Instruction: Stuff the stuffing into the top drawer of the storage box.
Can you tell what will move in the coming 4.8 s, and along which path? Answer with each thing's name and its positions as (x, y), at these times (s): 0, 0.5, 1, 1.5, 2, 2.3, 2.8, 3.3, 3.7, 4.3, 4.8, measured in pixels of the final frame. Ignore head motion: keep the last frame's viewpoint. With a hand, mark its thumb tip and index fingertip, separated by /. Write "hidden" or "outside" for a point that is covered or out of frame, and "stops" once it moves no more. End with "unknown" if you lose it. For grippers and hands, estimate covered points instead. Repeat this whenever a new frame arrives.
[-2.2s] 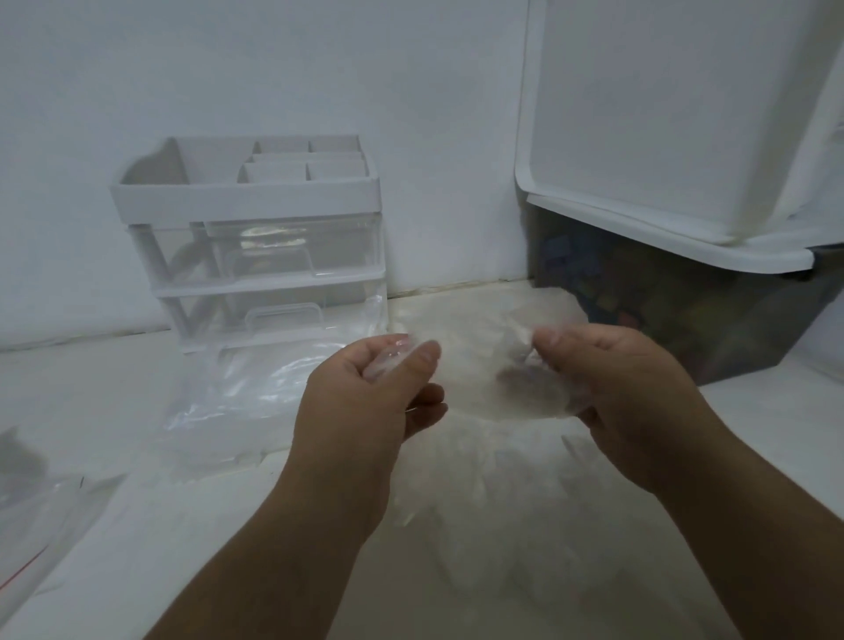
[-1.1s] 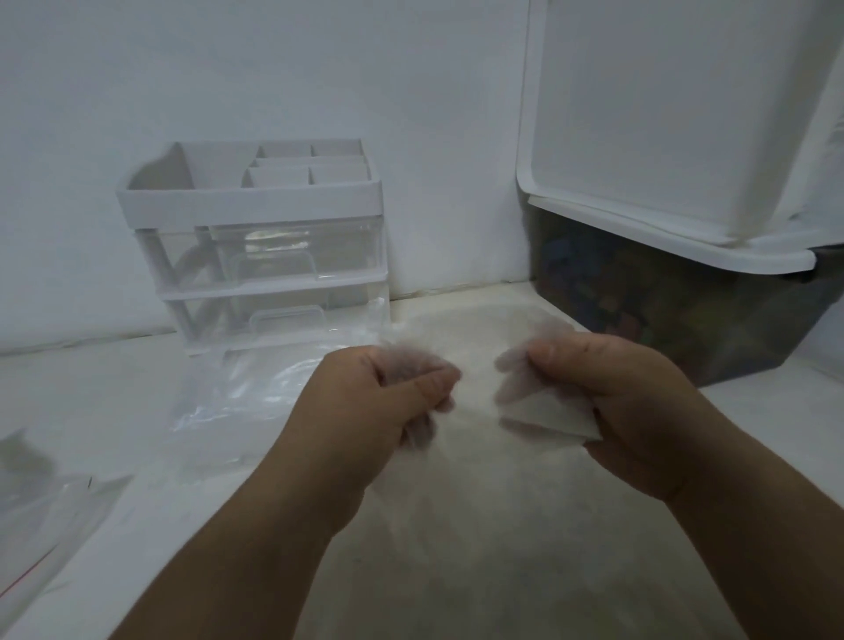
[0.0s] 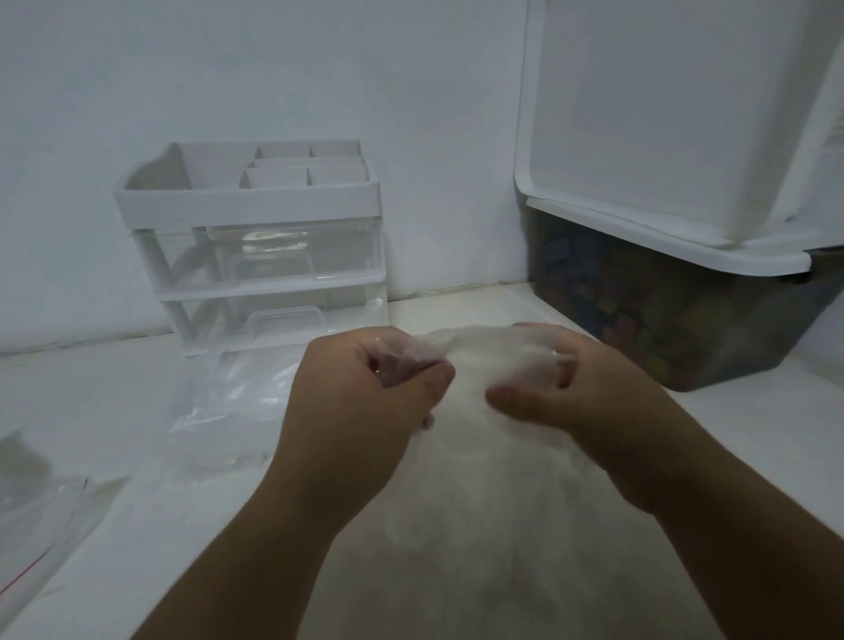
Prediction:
clear plastic glove: (481, 442) (475, 441) (484, 449) (490, 448) (490, 451) (498, 440) (500, 425) (458, 458) (384, 348) (299, 355) (262, 367)
left hand: (444, 366)/(441, 383) (422, 374)/(415, 394) (416, 336)/(442, 373) (398, 311)/(453, 362) (446, 381)/(436, 346) (448, 420)/(455, 404) (329, 363)/(351, 329) (471, 353)/(471, 362) (295, 234)/(289, 240) (209, 328)/(201, 332) (208, 347)/(214, 360)
right hand: (473, 397)/(495, 344) (491, 405)/(500, 328) (544, 329)/(529, 356) (555, 313)/(549, 369) (526, 348)/(516, 364) (559, 322)/(542, 341) (584, 311)/(564, 330) (501, 378)/(496, 368) (560, 260)/(559, 230) (400, 303)/(395, 292) (296, 386)/(283, 350)

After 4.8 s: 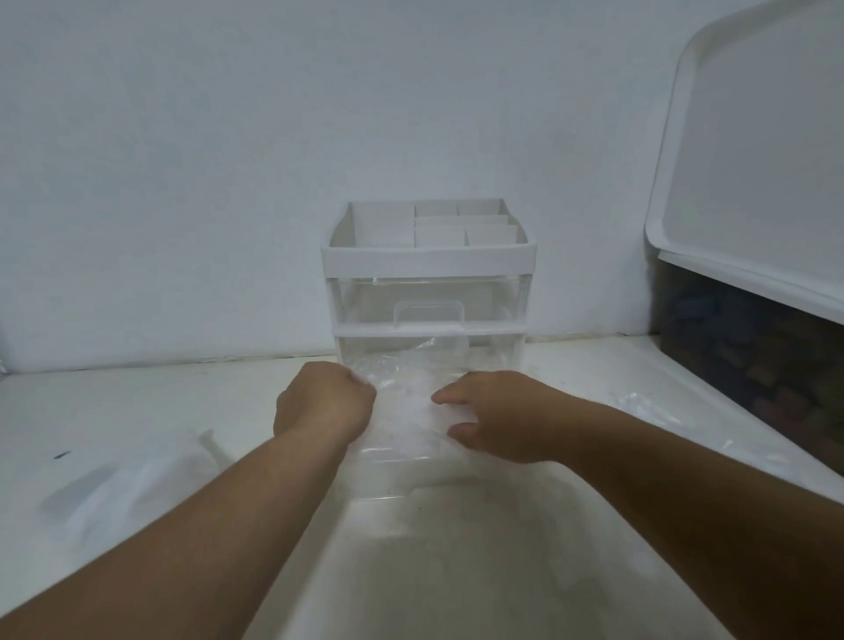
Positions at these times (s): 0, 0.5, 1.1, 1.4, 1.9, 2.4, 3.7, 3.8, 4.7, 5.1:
clear plastic glove: (411, 402) (437, 425) (447, 422) (449, 425) (461, 418) (463, 418) (480, 427) stops
left hand: (362, 378)/(365, 390) (434, 415)/(413, 419) (404, 451)/(438, 394) (400, 450)/(435, 404) (406, 438)/(413, 426) (404, 439)/(414, 416) (651, 495)/(648, 507) (664, 517)/(661, 531) (627, 409)/(597, 355) (633, 403)/(616, 386)
right hand: (444, 426)/(428, 388) (436, 440)/(424, 431) (490, 423)/(471, 416) (492, 398)/(456, 392) (525, 461)/(477, 436) (529, 472)/(491, 440) (714, 437)/(733, 433) (708, 440)/(718, 429) (753, 424)/(752, 407) (753, 425)/(737, 404)

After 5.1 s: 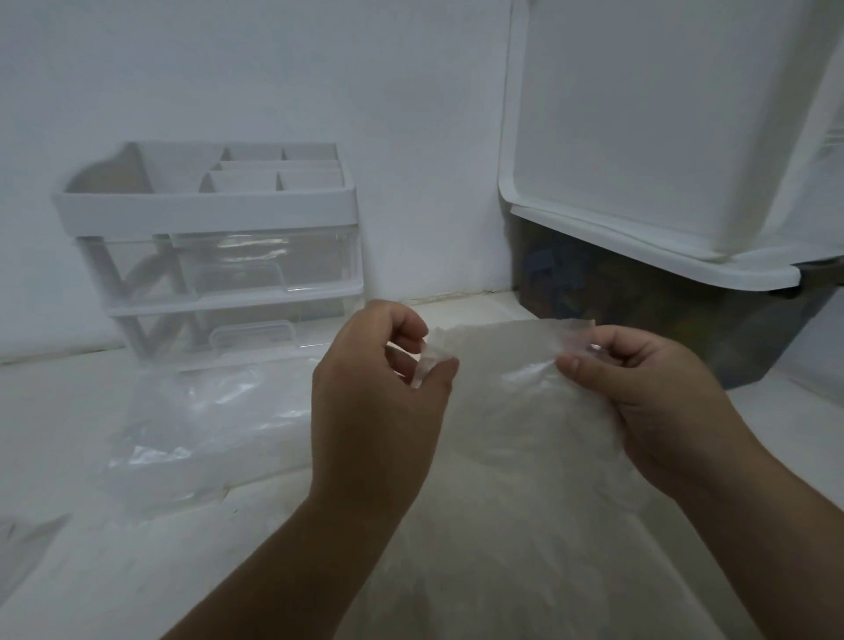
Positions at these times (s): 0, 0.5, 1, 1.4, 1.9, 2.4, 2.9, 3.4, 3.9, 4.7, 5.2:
clear plastic glove: (517, 429) (517, 436) (518, 439) (519, 439) (509, 438) (501, 437) (485, 435) (454, 377) (453, 379) (456, 387) (447, 380)
left hand: (453, 356)/(427, 340) (465, 363)/(442, 324) (487, 386)/(464, 378) (460, 365)/(452, 363) (442, 361)/(439, 359) (457, 381)/(441, 338) (449, 355)/(441, 346) (410, 327)/(402, 305) (397, 295)/(400, 262) (427, 310)/(418, 286) (396, 290)/(396, 275)
right hand: (561, 364)/(553, 345) (560, 375)/(551, 349) (566, 399)/(545, 338) (565, 391)/(554, 346) (549, 382)/(545, 337) (545, 369)/(545, 363) (567, 344)/(550, 346) (485, 298)/(480, 306) (476, 289)/(473, 305) (471, 298)/(477, 312) (463, 270)/(464, 252)

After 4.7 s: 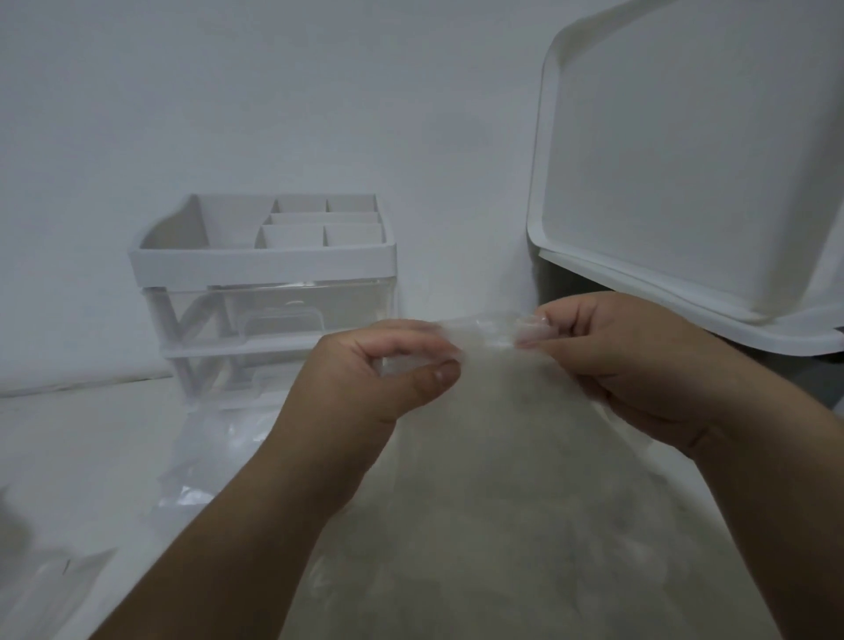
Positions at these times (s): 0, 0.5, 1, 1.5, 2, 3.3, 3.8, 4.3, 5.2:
clear plastic glove: (494, 449) (486, 443) (489, 445) (494, 449) (494, 442) (492, 446) (483, 408) (408, 356) (258, 432)
left hand: (468, 374)/(460, 351) (436, 348)/(438, 337) (431, 344)/(432, 329) (453, 367)/(457, 346) (427, 351)/(407, 289) (451, 354)/(434, 383) (388, 325)/(388, 336) (319, 308)/(306, 322) (197, 447)/(181, 455)
right hand: (509, 360)/(514, 371) (508, 344)/(504, 318) (506, 366)/(519, 344) (517, 371)/(521, 330) (517, 358)/(501, 310) (463, 399)/(462, 352) (577, 314)/(526, 318) (543, 308)/(552, 274) (295, 441)/(285, 437)

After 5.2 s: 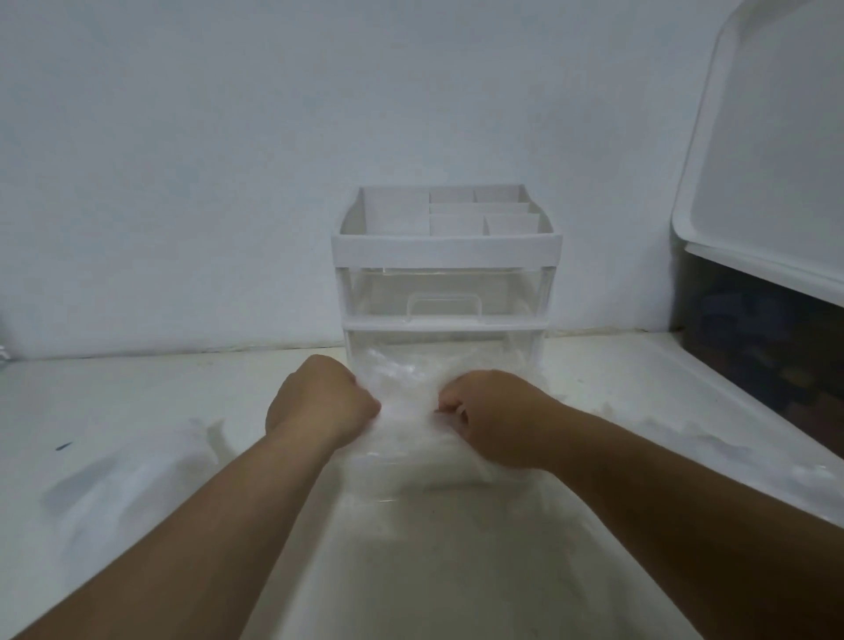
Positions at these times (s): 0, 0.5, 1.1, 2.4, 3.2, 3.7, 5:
clear plastic glove: (411, 402) (437, 411) (450, 422) (458, 414) (442, 415) (487, 428) (487, 428)
left hand: (363, 410)/(354, 415) (386, 403)/(407, 393) (427, 422)/(427, 414) (422, 441)/(436, 404) (361, 427)/(390, 432) (427, 362)/(450, 364) (669, 476)/(624, 386)
right hand: (447, 415)/(433, 410) (457, 430)/(423, 437) (445, 423)/(427, 414) (500, 481)/(457, 442) (529, 437)/(489, 392) (596, 416)/(567, 398) (742, 461)/(758, 459)

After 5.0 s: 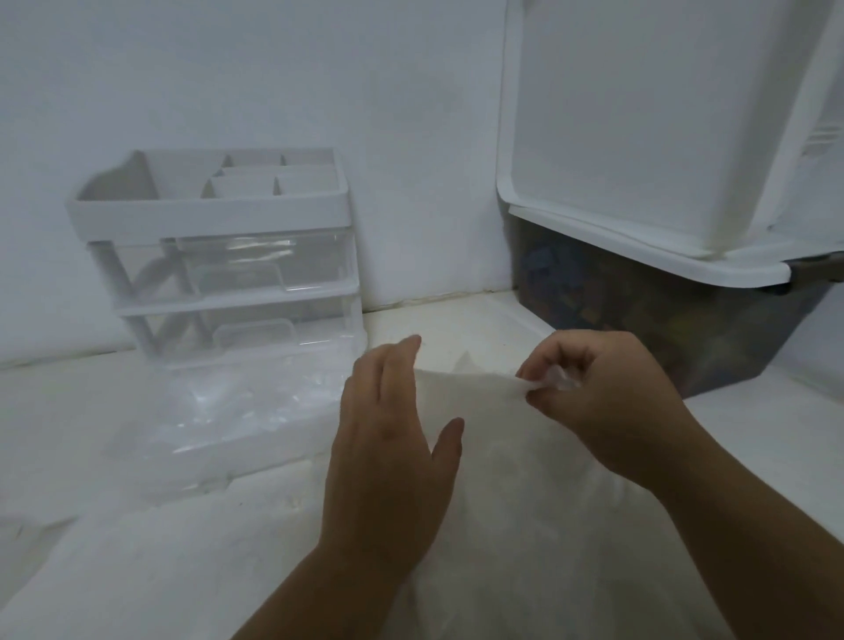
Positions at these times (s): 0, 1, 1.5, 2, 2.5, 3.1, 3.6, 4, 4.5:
clear plastic glove: (501, 462) (490, 427) (491, 431) (499, 445) (508, 438) (496, 441) (500, 444) stops
left hand: (462, 418)/(415, 340) (421, 384)/(411, 351) (428, 388)/(423, 380) (449, 398)/(458, 384) (470, 363)/(476, 348) (453, 361)/(456, 349) (453, 367)/(453, 353) (460, 377)/(461, 355) (460, 367)/(432, 320)
right hand: (523, 393)/(523, 388) (540, 363)/(538, 379) (544, 356)/(537, 380) (539, 354)/(526, 363) (555, 342)/(533, 345) (548, 396)/(526, 350) (561, 353)/(529, 350) (546, 337)/(526, 359) (534, 346)/(512, 365)

